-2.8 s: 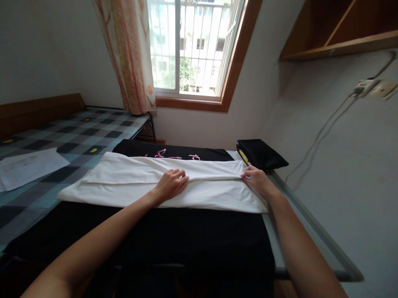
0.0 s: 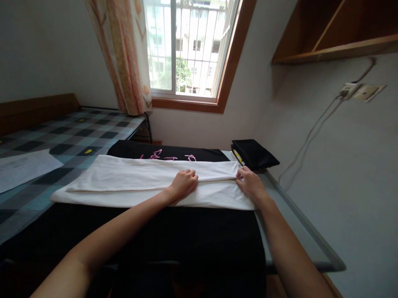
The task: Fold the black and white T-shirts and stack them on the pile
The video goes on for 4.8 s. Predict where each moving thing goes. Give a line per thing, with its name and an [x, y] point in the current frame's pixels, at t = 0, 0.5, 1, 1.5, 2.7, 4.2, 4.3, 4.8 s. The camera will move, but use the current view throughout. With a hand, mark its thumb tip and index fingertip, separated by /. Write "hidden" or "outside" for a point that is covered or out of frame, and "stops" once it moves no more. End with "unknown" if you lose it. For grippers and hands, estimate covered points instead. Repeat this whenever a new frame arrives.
left hand: [195, 182]/[194, 182] [192, 183]/[193, 184] [186, 177]/[187, 169] [128, 168]/[124, 163] [92, 164]/[86, 170] [167, 172]/[169, 165] [173, 174]/[175, 166] [174, 174]/[172, 164]
right hand: [239, 178]/[238, 179] [240, 182]/[238, 182] [223, 174]/[223, 172] [209, 169]/[209, 168] [214, 173]/[214, 170] [197, 177]/[197, 167] [196, 178]/[196, 168] [213, 170]/[217, 164]

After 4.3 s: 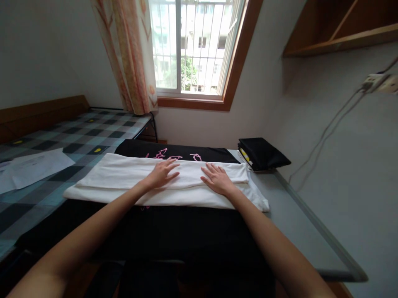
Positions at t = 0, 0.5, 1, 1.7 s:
left hand: [178, 173]/[180, 165] [178, 172]/[177, 163] [168, 168]/[165, 160] [180, 174]/[182, 170]
right hand: [201, 178]/[201, 167] [218, 169]/[222, 163] [219, 170]/[220, 161] [249, 155]/[238, 156]

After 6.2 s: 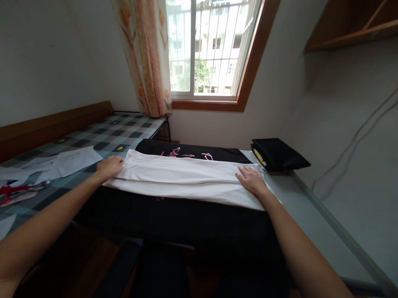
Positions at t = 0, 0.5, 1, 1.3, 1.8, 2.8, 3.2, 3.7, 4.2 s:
white T-shirt: [188, 178] [188, 178] [188, 178] [189, 178] [191, 178] [197, 180] stops
left hand: [121, 166]/[122, 163] [128, 165]/[118, 167] [124, 165]/[118, 162] [131, 167]/[130, 164] [150, 160]/[146, 160] [182, 172]/[179, 171] [176, 162]/[176, 161] [169, 183]/[173, 171] [178, 193]/[182, 190]

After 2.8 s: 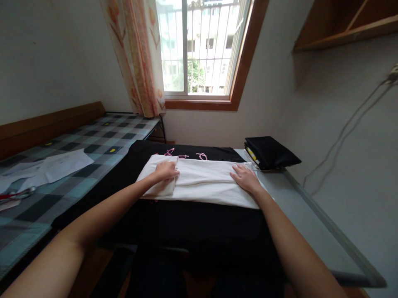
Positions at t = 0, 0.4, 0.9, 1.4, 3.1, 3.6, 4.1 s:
white T-shirt: [192, 180] [193, 180] [194, 180] [194, 180] [194, 179] [192, 179] [182, 178]
left hand: [177, 173]/[173, 172] [169, 164]/[170, 162] [163, 185]/[167, 172] [172, 195]/[176, 192] unknown
right hand: [231, 173]/[232, 167] [231, 173]/[232, 167] [231, 173]/[232, 167] [232, 173]/[232, 167] [249, 176]/[251, 174] [246, 178]/[247, 172] [196, 168]/[201, 167]

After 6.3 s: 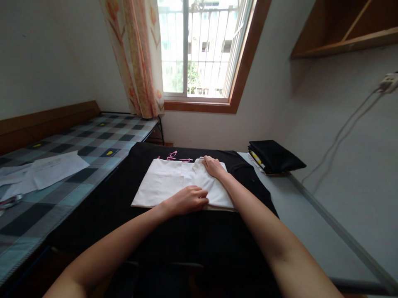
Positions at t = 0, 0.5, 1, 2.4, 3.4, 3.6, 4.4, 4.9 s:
left hand: [205, 204]/[205, 204] [203, 208]/[203, 207] [187, 189]/[176, 187] [193, 185]/[192, 176] [203, 205]/[200, 205] [201, 204]/[198, 205] [204, 201]/[210, 190] [206, 196]/[209, 180]
right hand: [203, 160]/[202, 161] [199, 163]/[199, 161] [186, 163]/[188, 167] [203, 162]/[202, 162] [204, 161]/[205, 161] [203, 158]/[202, 159] [217, 187]/[215, 177] [229, 202]/[220, 191]

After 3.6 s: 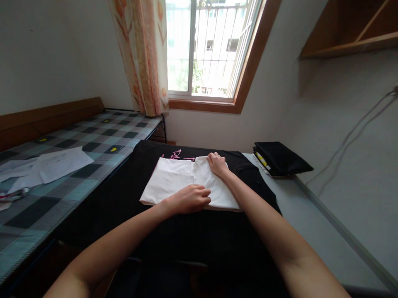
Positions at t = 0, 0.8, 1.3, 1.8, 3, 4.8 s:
white T-shirt: [190, 180] [190, 182] [190, 182] [189, 182] [192, 182] [217, 181]
left hand: [206, 204]/[203, 205] [209, 201]/[214, 190] [210, 196]/[214, 180] [209, 196]/[213, 180] [179, 173]/[176, 163] [182, 176]/[181, 169]
right hand: [207, 158]/[207, 159] [222, 188]/[220, 177] [234, 203]/[225, 192] [236, 203]/[228, 201] [225, 176]/[229, 180] unknown

